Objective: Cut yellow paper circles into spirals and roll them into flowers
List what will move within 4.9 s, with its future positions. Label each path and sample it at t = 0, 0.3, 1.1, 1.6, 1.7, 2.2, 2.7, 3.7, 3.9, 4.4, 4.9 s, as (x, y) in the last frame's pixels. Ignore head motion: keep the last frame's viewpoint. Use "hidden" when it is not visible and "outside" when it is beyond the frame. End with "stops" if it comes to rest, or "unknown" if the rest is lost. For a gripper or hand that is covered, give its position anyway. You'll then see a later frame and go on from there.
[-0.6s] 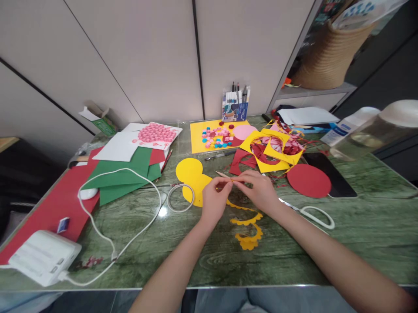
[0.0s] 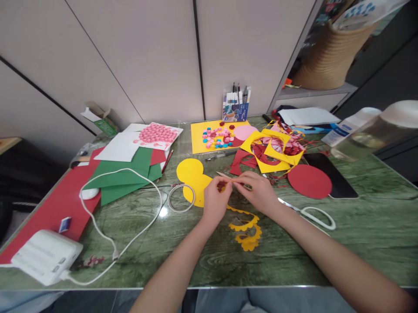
yellow scalloped paper spiral: (246, 227) (246, 226) (248, 223) (247, 226) (248, 227) (248, 230) (255, 227) (251, 222) stops

